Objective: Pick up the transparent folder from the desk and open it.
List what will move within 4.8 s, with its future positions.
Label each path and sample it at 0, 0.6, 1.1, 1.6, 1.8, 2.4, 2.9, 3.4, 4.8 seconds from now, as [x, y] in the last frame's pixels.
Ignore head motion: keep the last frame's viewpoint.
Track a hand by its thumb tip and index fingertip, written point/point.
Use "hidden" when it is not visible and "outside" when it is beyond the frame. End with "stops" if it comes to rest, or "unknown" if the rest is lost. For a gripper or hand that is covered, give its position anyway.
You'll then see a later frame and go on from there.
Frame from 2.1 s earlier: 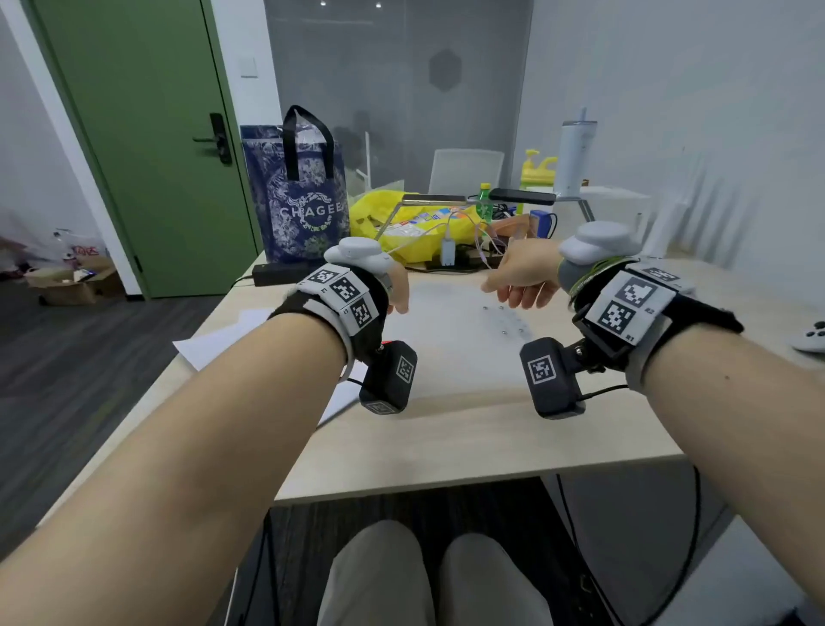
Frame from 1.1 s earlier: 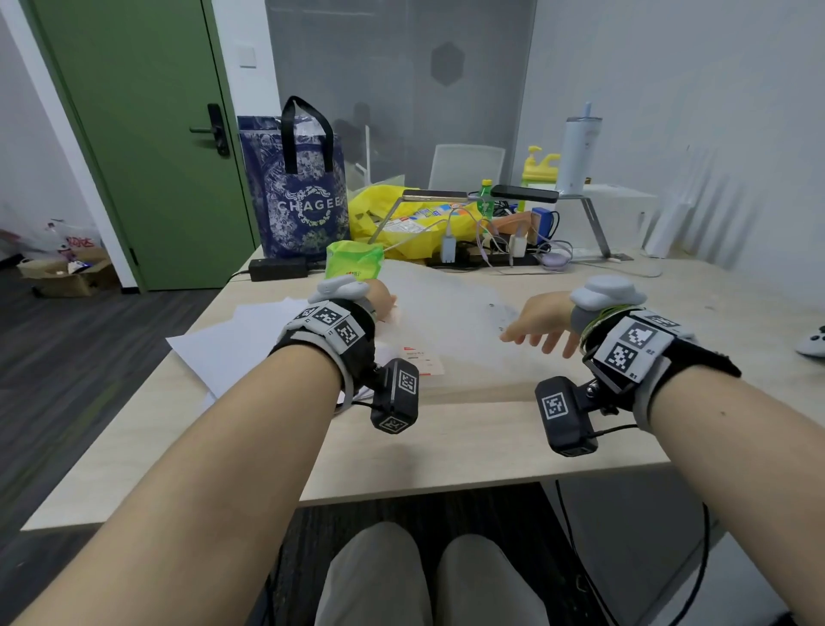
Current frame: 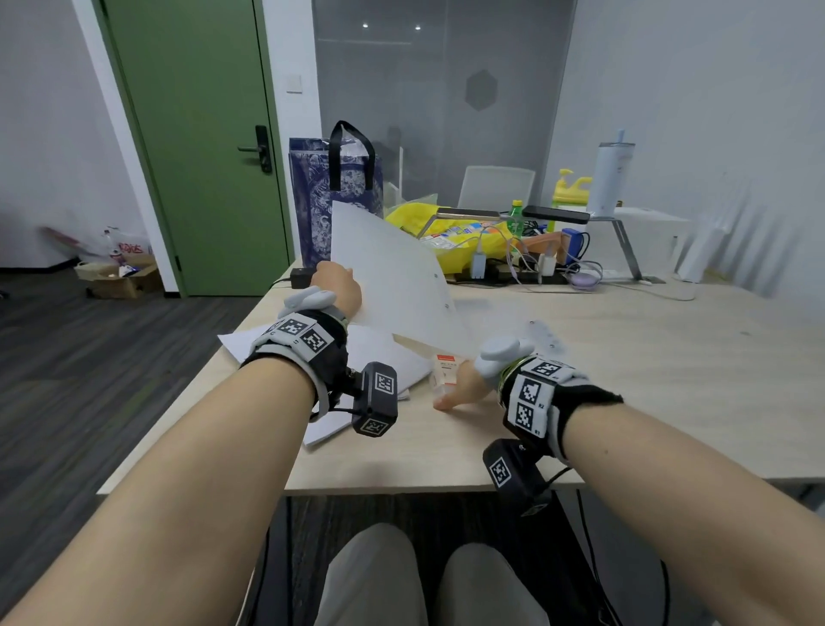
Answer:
transparent folder with metal clips: [393, 281] [473, 284] [505, 295] [507, 297] [509, 296] [545, 281] [615, 317] [630, 342] [528, 298]
transparent folder with red label: [503, 334] [580, 342] [634, 330] [635, 318] [639, 315] [652, 325] stops
left hand: [345, 275]/[338, 280] [414, 277]/[407, 280] [442, 291]/[433, 297] [446, 296]/[438, 304] [445, 290]/[437, 298] [474, 275]/[458, 272] [540, 302]/[525, 292] [582, 360]/[540, 346] [390, 383]/[389, 370]
right hand: [435, 398]/[470, 368] [523, 403]/[563, 378] [590, 384]/[625, 365] [590, 355]/[628, 347] [597, 343]/[628, 337] [597, 324]/[618, 341] [647, 360]/[667, 366] [681, 350]/[705, 355] [497, 243]/[496, 229]

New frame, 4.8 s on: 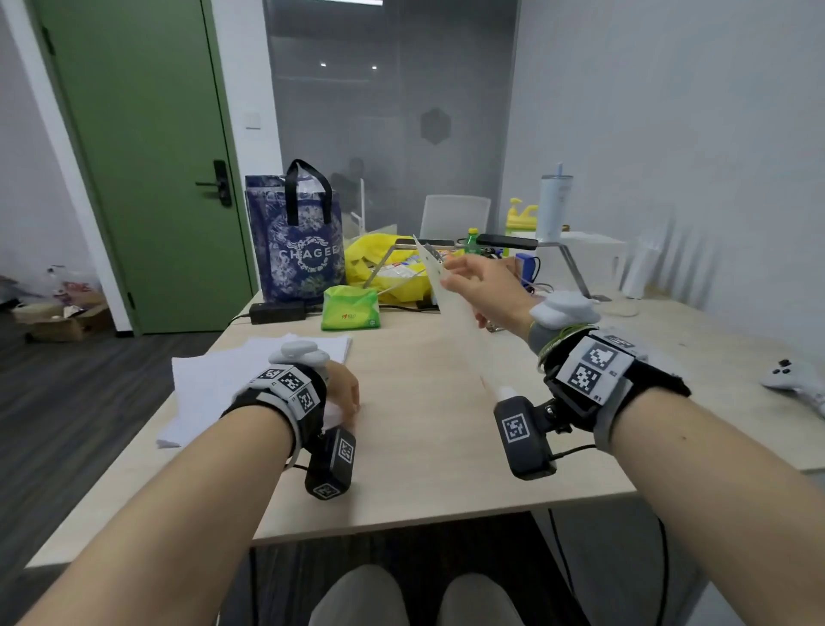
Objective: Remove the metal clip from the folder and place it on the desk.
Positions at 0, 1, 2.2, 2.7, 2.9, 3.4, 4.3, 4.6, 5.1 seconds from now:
transparent folder with metal clips: [470, 329] [445, 386] [443, 411] [445, 416] [446, 417] [446, 417] [496, 384] stops
left hand: [349, 418]/[349, 404] [356, 383]/[337, 375] [346, 406]/[331, 401] [342, 408]/[333, 397] [344, 408]/[332, 397] [349, 411]/[331, 400] [353, 337]/[349, 351] [348, 341]/[345, 355] [379, 344]/[372, 353]
right hand: [443, 276]/[442, 263] [403, 379]/[406, 364] [416, 412]/[428, 401] [418, 411]/[431, 399] [418, 411]/[431, 400] [418, 411]/[431, 402] [420, 419]/[431, 405] [422, 419]/[432, 407] [435, 403]/[438, 393]

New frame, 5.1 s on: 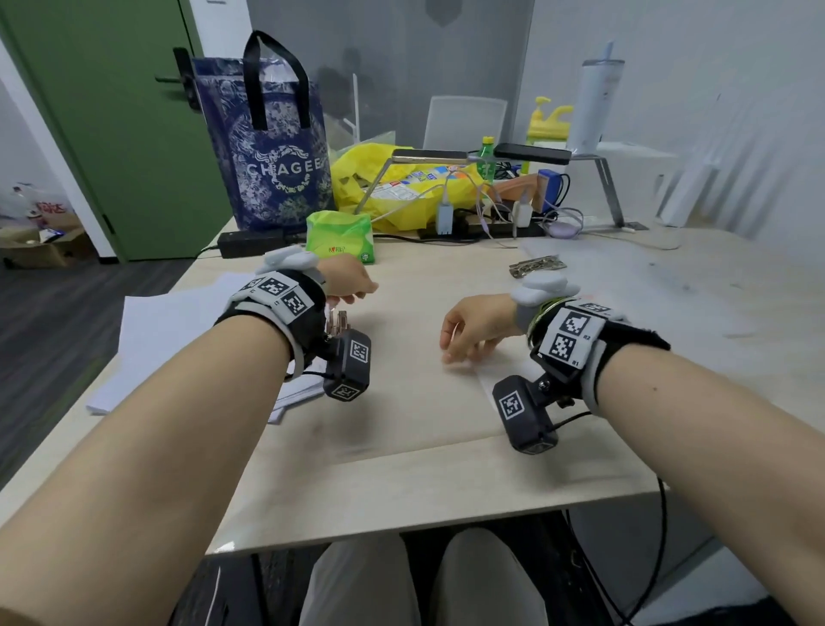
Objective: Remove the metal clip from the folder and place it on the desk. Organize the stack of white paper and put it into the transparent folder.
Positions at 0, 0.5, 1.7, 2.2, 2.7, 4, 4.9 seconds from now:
left hand: [375, 287]/[366, 298] [477, 311]/[463, 288] [502, 323]/[496, 282] [505, 321]/[493, 282] [506, 322]/[493, 283] [478, 307]/[467, 286] [339, 306]/[317, 289]
right hand: [444, 363]/[447, 350] [511, 306]/[511, 296] [521, 296]/[515, 272] [512, 296]/[509, 271] [514, 294]/[510, 270] [541, 264]/[556, 240] [398, 379]/[426, 340]

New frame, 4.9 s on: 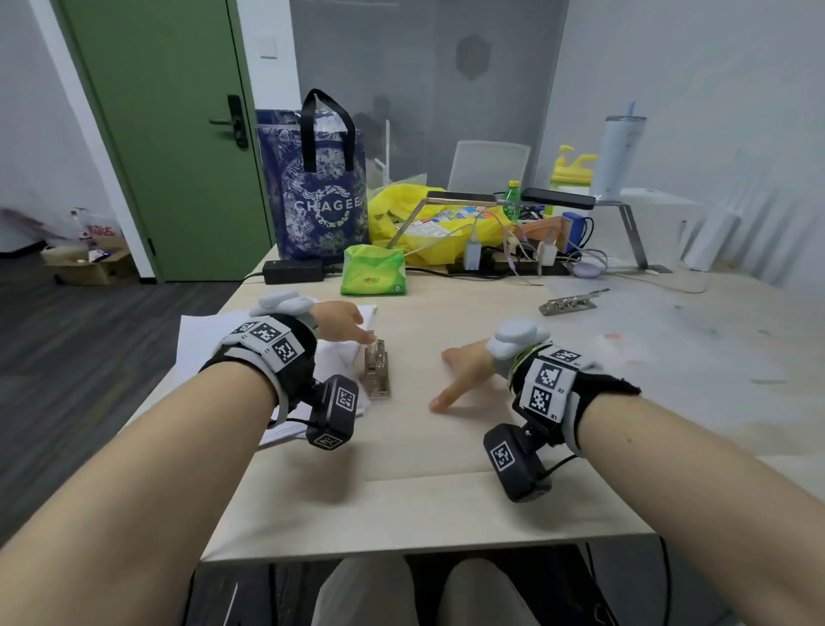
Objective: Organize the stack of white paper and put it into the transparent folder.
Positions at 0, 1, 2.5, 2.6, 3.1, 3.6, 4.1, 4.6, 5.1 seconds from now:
stack of white paper: [245, 355] [290, 365] [353, 338] [359, 331] [435, 280] [493, 244] [511, 262] stops
left hand: [376, 334]/[355, 317] [243, 345]/[213, 343] [266, 341]/[244, 333] [283, 335]/[260, 336] [370, 290]/[354, 299] [430, 244]/[424, 224] [463, 207]/[447, 209] [463, 248]/[446, 243] [463, 277]/[437, 269]
right hand: [429, 406]/[455, 371] [329, 360]/[345, 328] [406, 308]/[401, 316] [413, 300]/[408, 312] [503, 272]/[495, 265] [576, 282]/[581, 256] [585, 253]/[606, 234] [563, 278]/[568, 258] [552, 289]/[555, 286]

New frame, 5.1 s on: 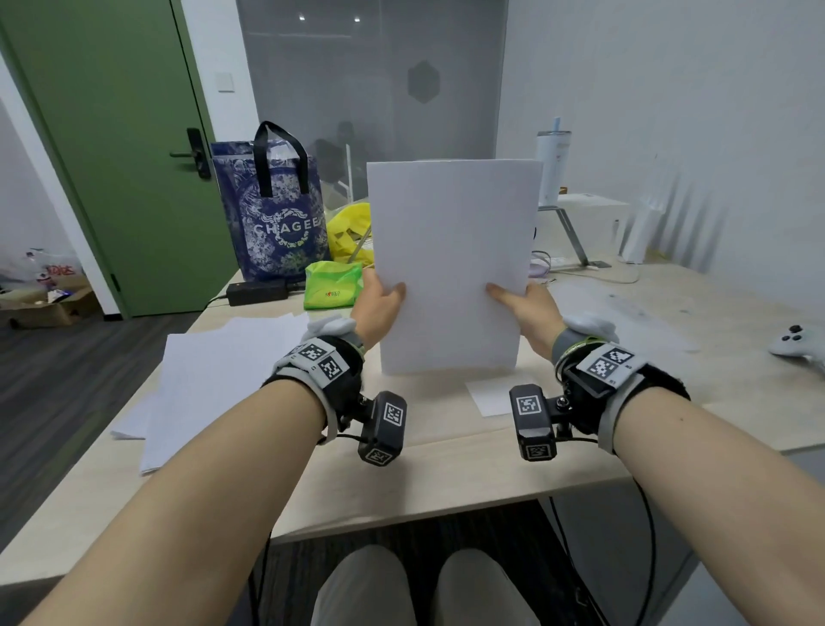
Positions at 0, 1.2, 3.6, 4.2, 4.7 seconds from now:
stack of white paper: [451, 266] [422, 345] [407, 370] [406, 372] [405, 379]
left hand: [406, 280]/[384, 276] [338, 344]/[332, 351] [350, 389]/[324, 392] [354, 394]/[328, 394] [357, 369]/[325, 383]
right hand: [485, 285]/[491, 283] [473, 325]/[483, 321] [459, 358]/[470, 357] [462, 355]/[478, 352] [456, 366]/[476, 346]

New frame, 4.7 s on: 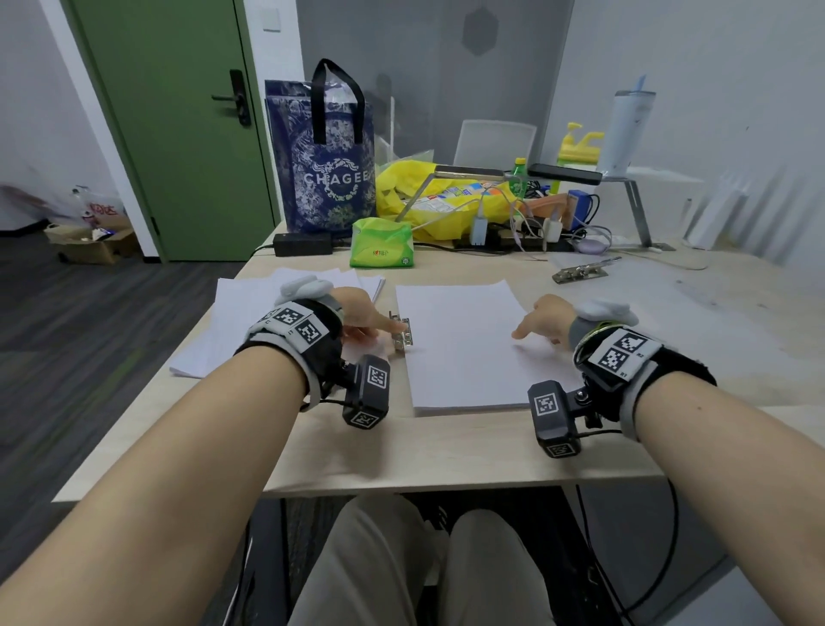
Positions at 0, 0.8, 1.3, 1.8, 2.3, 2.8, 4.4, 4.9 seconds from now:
transparent folder with metal clips: [567, 346] [567, 346] [567, 346] [567, 346] [567, 346] [621, 350] hidden [489, 399]
stack of white paper: [470, 346] [462, 318] [462, 318] [462, 318] [462, 318] [462, 318] hidden [324, 323]
second stack of white paper: [258, 320] [258, 320] [296, 323] [295, 317] [350, 287] [503, 282] [443, 344] [467, 323]
left hand: [411, 331]/[378, 342] [278, 335]/[240, 318] [277, 329]/[239, 316] [233, 308]/[227, 308] [301, 293]/[288, 297] [398, 313]/[386, 325] unknown
right hand: [512, 338]/[533, 320] [352, 329]/[376, 320] [361, 337]/[374, 322] [368, 327]/[375, 323] [422, 288]/[418, 300] [565, 284]/[555, 290] [506, 348]/[501, 347] [520, 333]/[511, 336]

